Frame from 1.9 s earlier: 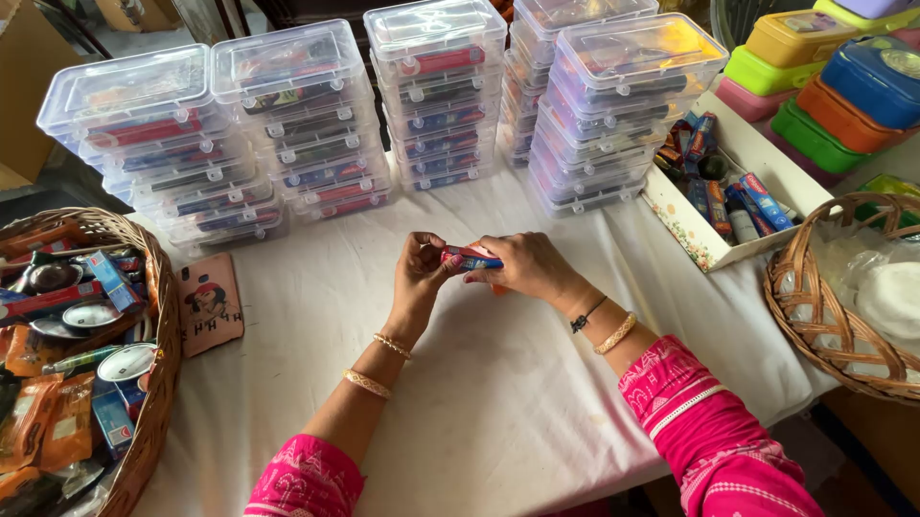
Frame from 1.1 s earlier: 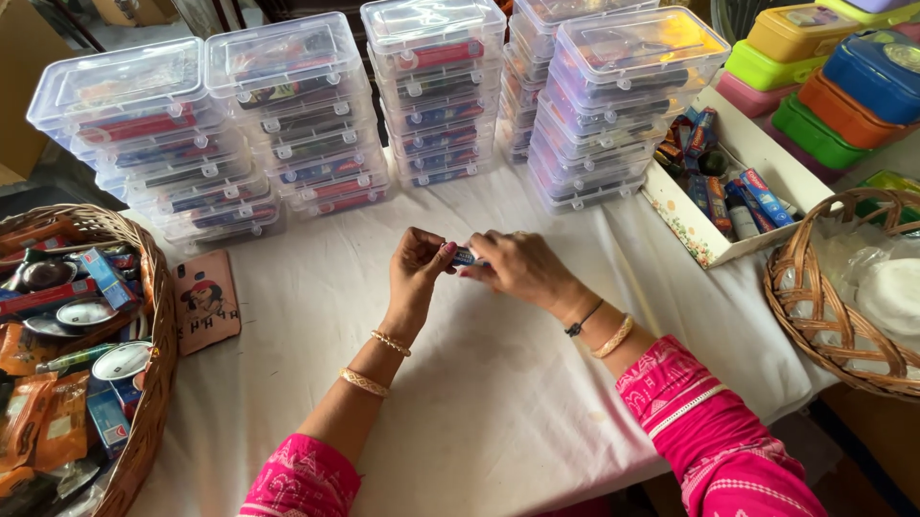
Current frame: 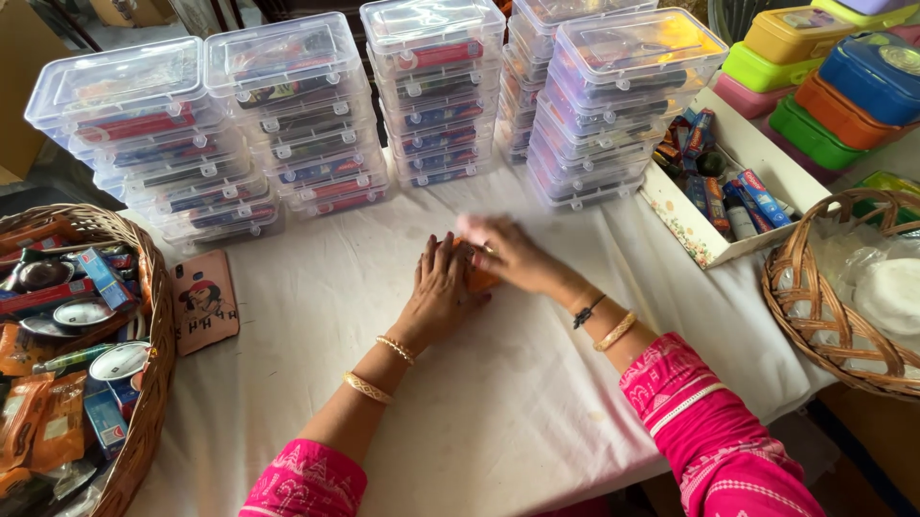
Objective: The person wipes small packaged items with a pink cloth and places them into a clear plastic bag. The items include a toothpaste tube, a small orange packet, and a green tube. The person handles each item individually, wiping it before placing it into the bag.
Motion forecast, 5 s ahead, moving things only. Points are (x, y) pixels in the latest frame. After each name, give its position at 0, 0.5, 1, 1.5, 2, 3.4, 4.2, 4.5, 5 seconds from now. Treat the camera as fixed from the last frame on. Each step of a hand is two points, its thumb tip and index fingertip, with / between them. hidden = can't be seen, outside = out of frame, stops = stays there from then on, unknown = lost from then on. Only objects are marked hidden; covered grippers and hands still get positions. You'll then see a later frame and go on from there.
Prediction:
pink cloth: (471, 227) (486, 244) (482, 251) (477, 258) (445, 221) (483, 224) (480, 239) (499, 260) (497, 232)
small orange packet: (480, 270) (468, 266) (450, 254) (466, 257) (477, 238) (487, 264) (479, 249) (476, 244) (468, 249)
left hand: (485, 297)/(462, 240) (484, 290)/(460, 243) (483, 289)/(445, 227) (489, 295)/(442, 234) (449, 246)/(457, 230) (491, 301)/(490, 290) (492, 303)/(490, 287) (491, 299)/(493, 270) (479, 290)/(482, 269)
right hand: (477, 259)/(473, 222) (475, 247)/(491, 236) (475, 280)/(467, 280) (490, 286)/(482, 281) (451, 258)/(433, 236) (487, 250)/(474, 239) (492, 262)/(483, 252) (494, 268)/(493, 260) (502, 229)/(505, 221)

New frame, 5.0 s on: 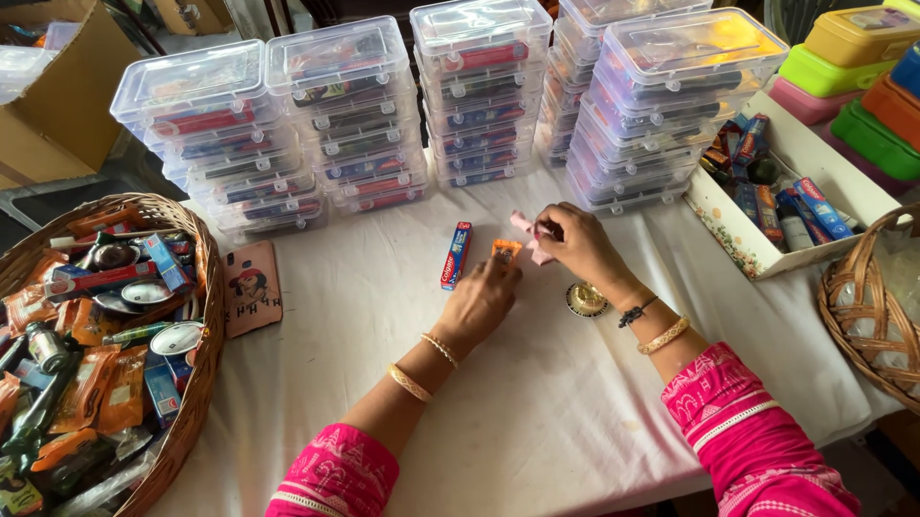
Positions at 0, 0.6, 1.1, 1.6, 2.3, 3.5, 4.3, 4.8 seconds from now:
pink cloth: (533, 238) (491, 227) (519, 212) (535, 261) (512, 251) (524, 248) (479, 232) (511, 248)
blue and red Colgate toothpaste box: (456, 254) (456, 254) (456, 254) (456, 254) (456, 254) (447, 240) (484, 283) (513, 267)
small orange packet: (505, 254) (484, 261) (488, 240) (476, 246) stops
small round gold container: (586, 297) (586, 297) (586, 297) (551, 291) (506, 268) (511, 257) hidden hidden
left hand: (512, 295)/(517, 275) (468, 241)/(480, 225) (494, 254)/(490, 239) (531, 295)/(525, 273) (524, 281)/(509, 256) (468, 271)/(470, 232) (488, 251)/(486, 230) (501, 257)/(493, 234)
right hand: (539, 235)/(542, 228) (502, 254)/(493, 235) (537, 236)/(519, 222) (544, 298)/(535, 267) (504, 253)/(512, 245) (510, 261)/(522, 238) (480, 299)/(472, 243) (509, 278)/(518, 246)

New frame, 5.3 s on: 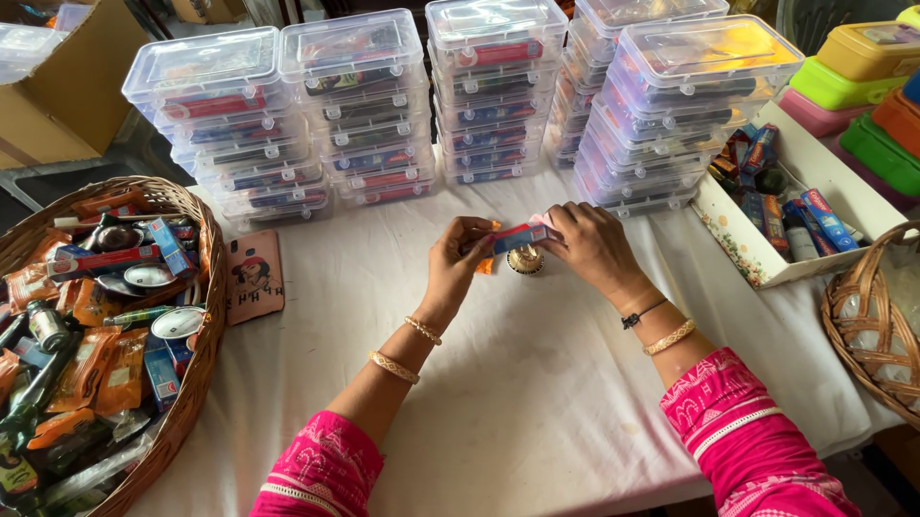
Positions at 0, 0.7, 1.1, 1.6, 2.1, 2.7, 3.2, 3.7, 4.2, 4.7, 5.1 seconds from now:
pink cloth: (543, 221) (532, 242) (546, 206) (504, 231) (515, 234) hidden hidden hidden hidden hidden hidden
blue and red Colgate toothpaste box: (519, 237) (465, 230) (466, 233) (474, 242) stops
left hand: (491, 238)/(490, 225) (467, 255)/(471, 238) (488, 263)/(479, 228) (489, 269)/(482, 231) (490, 269)/(477, 234) (431, 219)/(433, 218) (432, 219)/(442, 222) (439, 221)/(447, 224) stops
right hand: (539, 242)/(552, 222) (523, 263)/(530, 231) (542, 221)/(562, 183) (513, 256)/(499, 245) (516, 252)/(506, 245) (791, 170)/(791, 180) (753, 203)/(780, 203) (777, 177)/(792, 176) (769, 191)/(761, 193) (751, 212)/(741, 195) (745, 218)/(743, 200)

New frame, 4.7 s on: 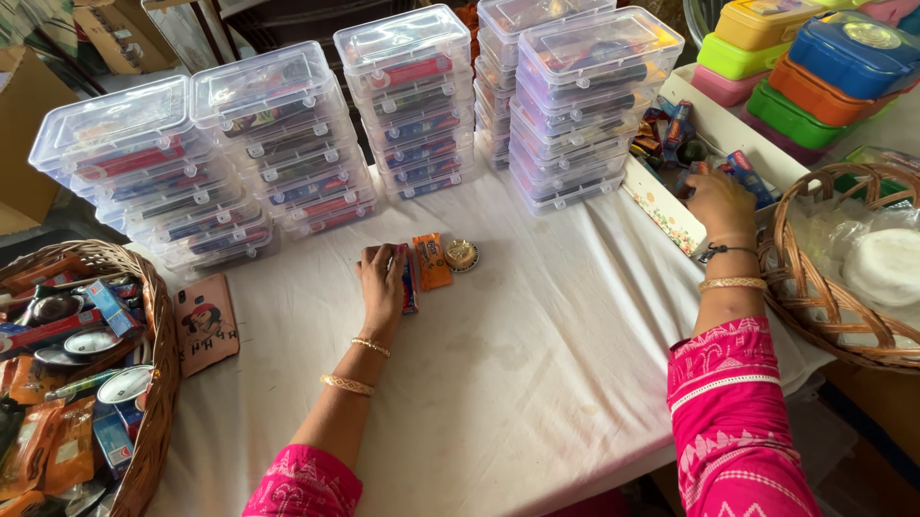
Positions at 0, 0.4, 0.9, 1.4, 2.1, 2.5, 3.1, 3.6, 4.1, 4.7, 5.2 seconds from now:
right hand: (697, 194)/(685, 179) (692, 201)/(688, 183) (682, 189)/(709, 173) (695, 181)/(729, 171) (709, 159)/(722, 159) (703, 189)/(717, 179) (699, 194)/(710, 188) (681, 187)/(676, 172) (685, 193)/(673, 174) (671, 166)/(678, 166) (657, 165)/(658, 160)

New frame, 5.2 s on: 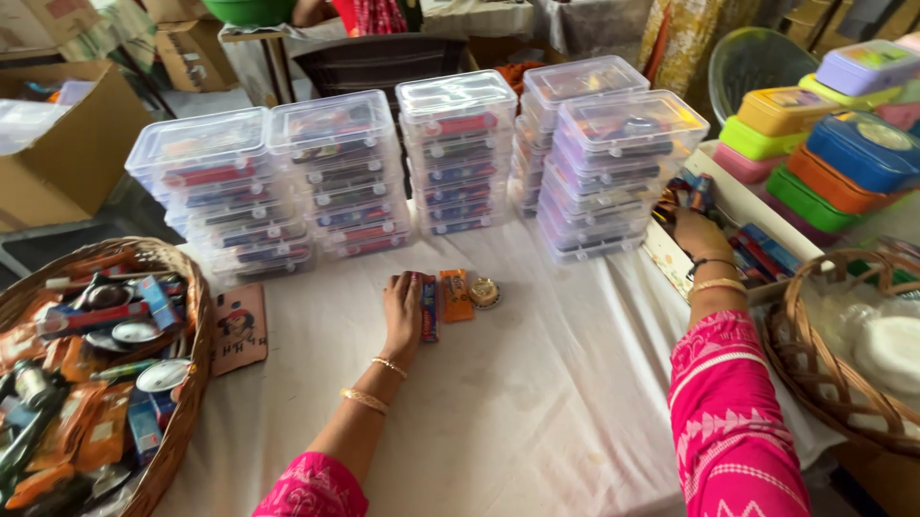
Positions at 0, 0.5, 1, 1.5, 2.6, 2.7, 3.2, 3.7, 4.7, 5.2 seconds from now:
pink cloth: hidden hidden (514, 305) (489, 260) (459, 242) (461, 249) (464, 284) (466, 321) (455, 324) (456, 284)
small dark green bottle: hidden (731, 188) (456, 304) (467, 276) (470, 254) (475, 258) (453, 282) (440, 278) (416, 306) (420, 305)
left hand: (415, 279)/(426, 279) (417, 274)/(425, 273) (437, 281)/(460, 277) (470, 282)/(474, 265) (463, 277)/(453, 266) (466, 280)/(458, 271) (449, 269)/(444, 256) (427, 259)/(428, 240) (430, 311)/(423, 277) (437, 315)/(424, 280)
right hand: (673, 224)/(674, 219) (741, 190)/(773, 211) (472, 297)/(493, 298) (502, 236)/(503, 224) (465, 266)/(466, 234) (464, 270)/(471, 241) (442, 306)/(452, 284) (437, 304)/(457, 317) (464, 320)/(454, 324) (467, 306)/(451, 275)

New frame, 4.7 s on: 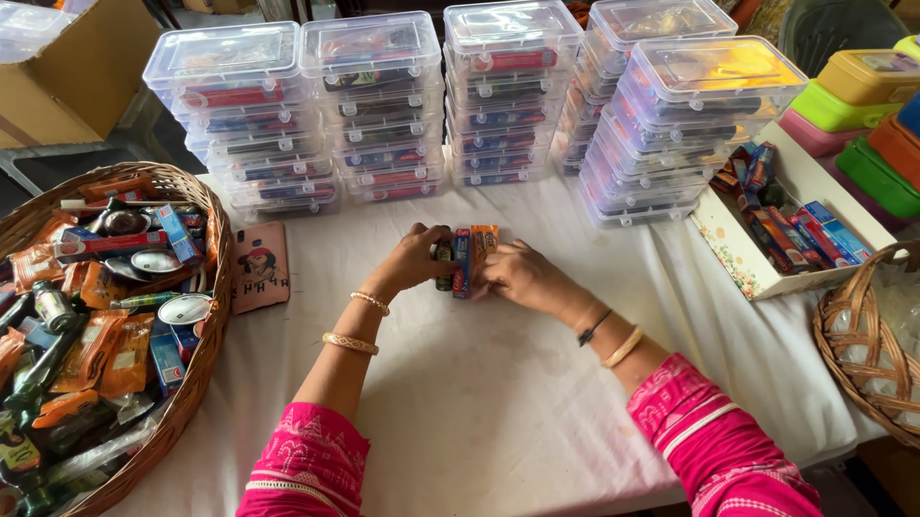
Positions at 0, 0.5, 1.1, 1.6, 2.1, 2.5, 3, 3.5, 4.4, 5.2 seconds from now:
pink cloth: (483, 284) (487, 243) (514, 242) (524, 239) (459, 245) (472, 271) (531, 320) (528, 326) (525, 324) (519, 323)
small round gold container: hidden hidden (524, 265) (533, 251) stops
clear plastic box of toiletries: (371, 50) (371, 50) (371, 50) (371, 50) (371, 50) (371, 50) (371, 50) (371, 50) (376, 52) (476, 112)
left hand: (456, 269)/(451, 234) (464, 274)/(451, 237) (468, 273)/(453, 238) (469, 272)/(453, 237) (461, 268)/(451, 234) (462, 278)/(451, 235) (453, 254)/(439, 225) (399, 196)/(392, 171) (380, 116)/(386, 44) (441, 158)/(455, 109)
right hand: (493, 281)/(482, 285) (497, 267)/(483, 233) (521, 255)/(514, 235) (515, 255)/(515, 235) (471, 278)/(459, 250) (467, 285)/(472, 271) (492, 317)/(521, 313) (491, 326)/(513, 322) (489, 324)/(511, 323) (482, 324)/(510, 315)

